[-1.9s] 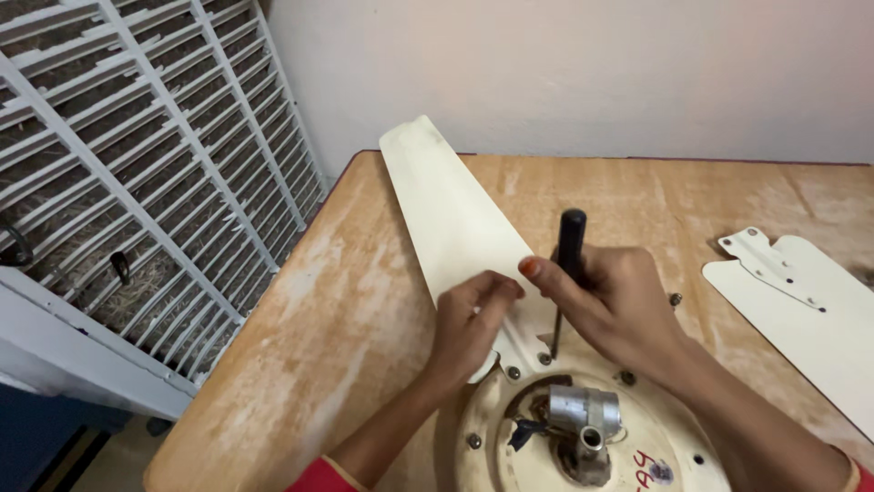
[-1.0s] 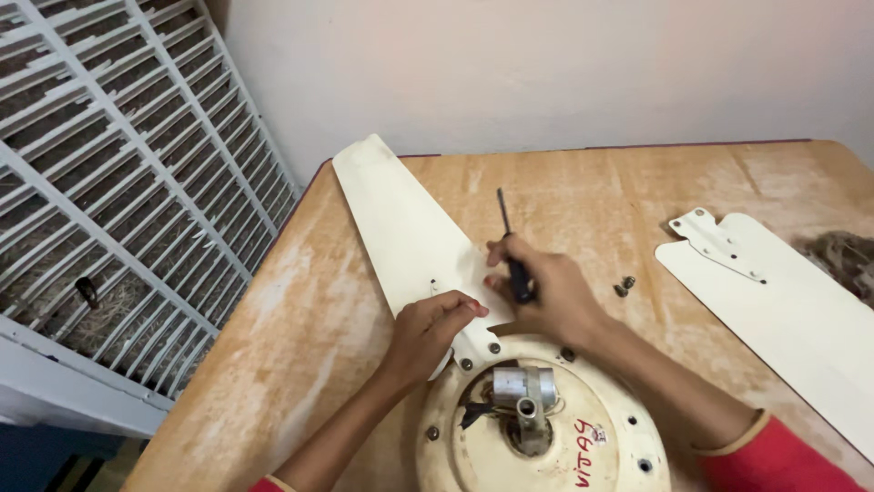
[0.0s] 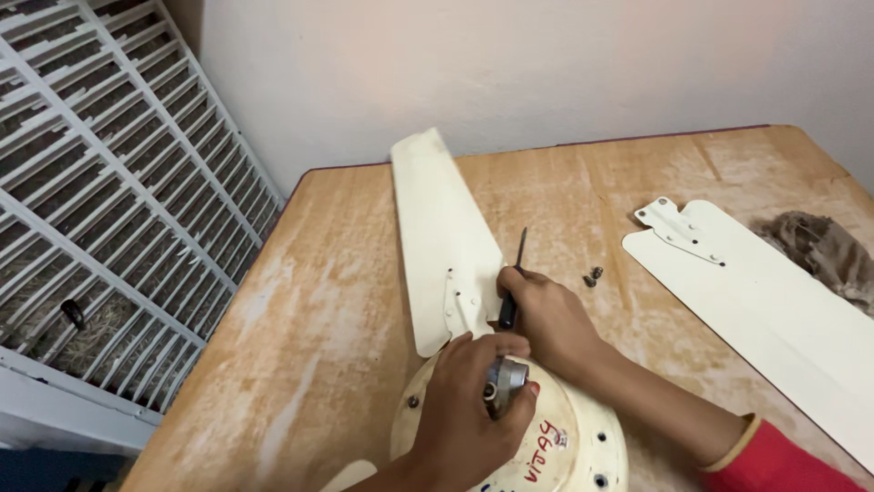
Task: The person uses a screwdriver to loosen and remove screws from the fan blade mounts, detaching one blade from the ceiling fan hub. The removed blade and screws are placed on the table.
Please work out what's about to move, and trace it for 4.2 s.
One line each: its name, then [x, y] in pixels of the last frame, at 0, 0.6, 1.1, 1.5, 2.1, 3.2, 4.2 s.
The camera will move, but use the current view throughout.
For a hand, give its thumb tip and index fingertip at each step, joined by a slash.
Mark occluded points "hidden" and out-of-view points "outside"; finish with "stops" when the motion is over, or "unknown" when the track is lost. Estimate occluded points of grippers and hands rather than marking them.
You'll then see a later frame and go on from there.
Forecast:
black-handled screwdriver: [515, 280] [573, 291] [567, 293] [584, 311] [651, 345] [679, 403] [722, 315]
cream ceiling fan with two blades: [505, 418] [505, 411] [501, 401] [507, 403] [547, 394] [532, 403] [526, 396]
left hand: [527, 391]/[519, 353] [545, 404]/[488, 334] [534, 399]/[492, 336] [523, 372]/[519, 355] [568, 358]/[571, 345] [543, 357]/[542, 333] [573, 340]/[569, 303]
right hand: [508, 318]/[505, 288] [579, 351]/[563, 301] [594, 339]/[571, 311] [617, 338]/[597, 333] [672, 372]/[625, 339] [695, 413]/[654, 390] [671, 355]/[683, 313]

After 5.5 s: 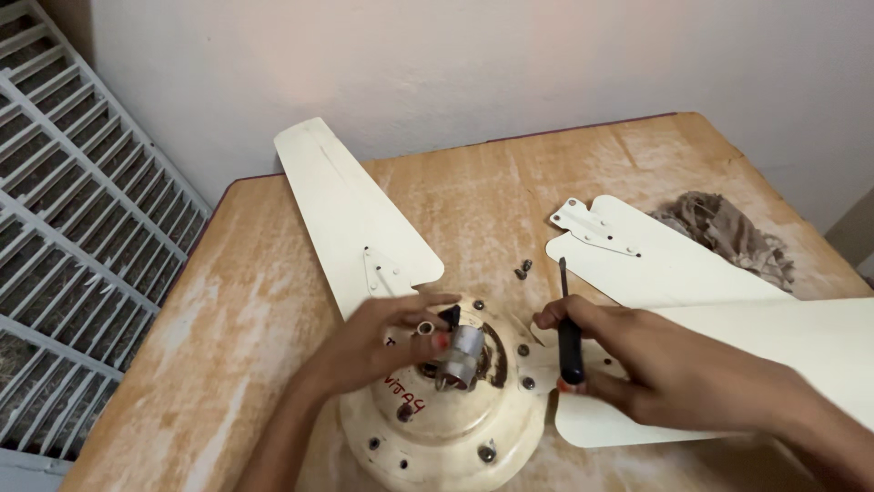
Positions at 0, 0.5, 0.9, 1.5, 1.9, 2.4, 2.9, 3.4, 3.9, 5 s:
black-handled screwdriver: [567, 321] [560, 289] [555, 313] [562, 317] [567, 323] [568, 326] [567, 324] [560, 326] [557, 325] [550, 331]
left hand: [455, 340]/[466, 297] [545, 277]/[550, 269] [592, 285]/[563, 288] [588, 284]/[570, 269] [593, 297]/[578, 274] [584, 305]/[572, 280] [588, 304]/[589, 262] [583, 309]/[594, 258] [579, 297]/[585, 260] [562, 305]/[579, 276]
right hand: [584, 385]/[542, 324] [543, 293]/[538, 287] [555, 316]/[551, 313] [551, 324]/[552, 305] [559, 325]/[560, 309] [552, 335]/[555, 324] [564, 321]/[543, 299] [555, 334]/[536, 317] [553, 329]/[534, 316] [568, 272]/[554, 311]

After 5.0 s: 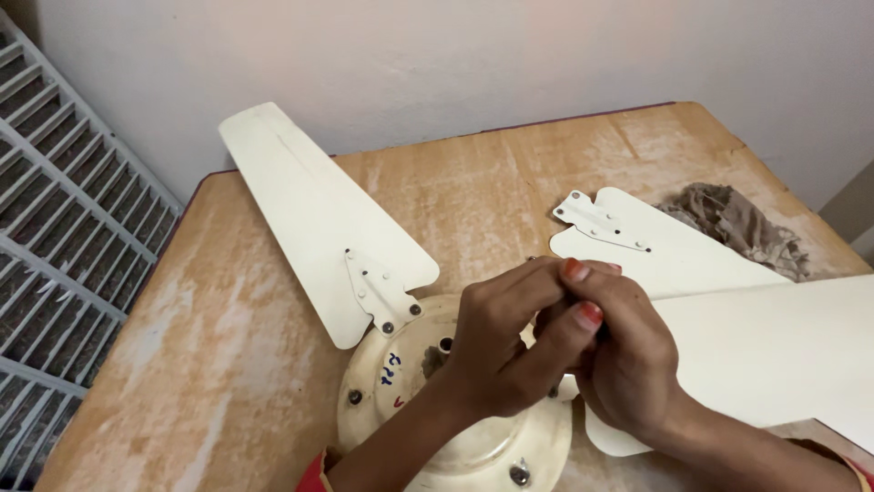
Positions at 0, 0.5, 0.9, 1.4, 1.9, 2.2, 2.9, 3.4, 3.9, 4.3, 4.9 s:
left hand: [588, 307]/[605, 273] [595, 323]/[602, 263] [597, 350]/[596, 272] [576, 306]/[585, 259] [581, 309]/[583, 256] [594, 324]/[589, 267] [552, 275]/[550, 263] [546, 295]/[550, 232] [559, 298]/[552, 231] [554, 281]/[551, 234] [552, 285]/[558, 246]
right hand: [587, 269]/[571, 312] [573, 268]/[585, 324] [538, 317]/[550, 356] [583, 268]/[539, 318] [566, 265]/[567, 312] [570, 298]/[553, 321] [543, 303]/[566, 274] [541, 284]/[566, 258] [580, 310]/[590, 293] [559, 303]/[574, 262] [562, 312]/[555, 276]

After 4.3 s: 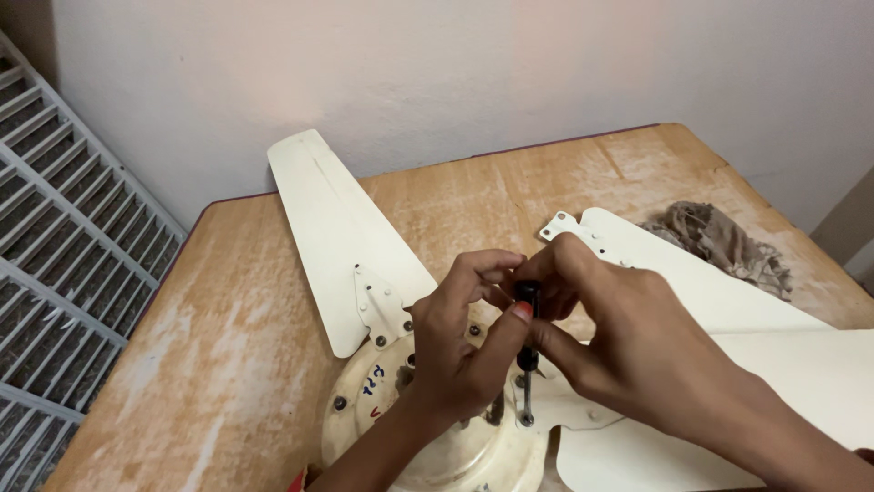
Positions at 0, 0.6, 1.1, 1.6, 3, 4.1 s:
left hand: [519, 305]/[515, 262] [515, 309]/[520, 273] [512, 306]/[522, 302] [505, 309]/[516, 305] [528, 354]/[541, 320] [528, 344]/[532, 324]
right hand: [524, 325]/[536, 287] [525, 334]/[517, 301] [539, 333]/[521, 304] [535, 335]/[530, 298] [529, 334]/[535, 307] [540, 330]/[515, 298]

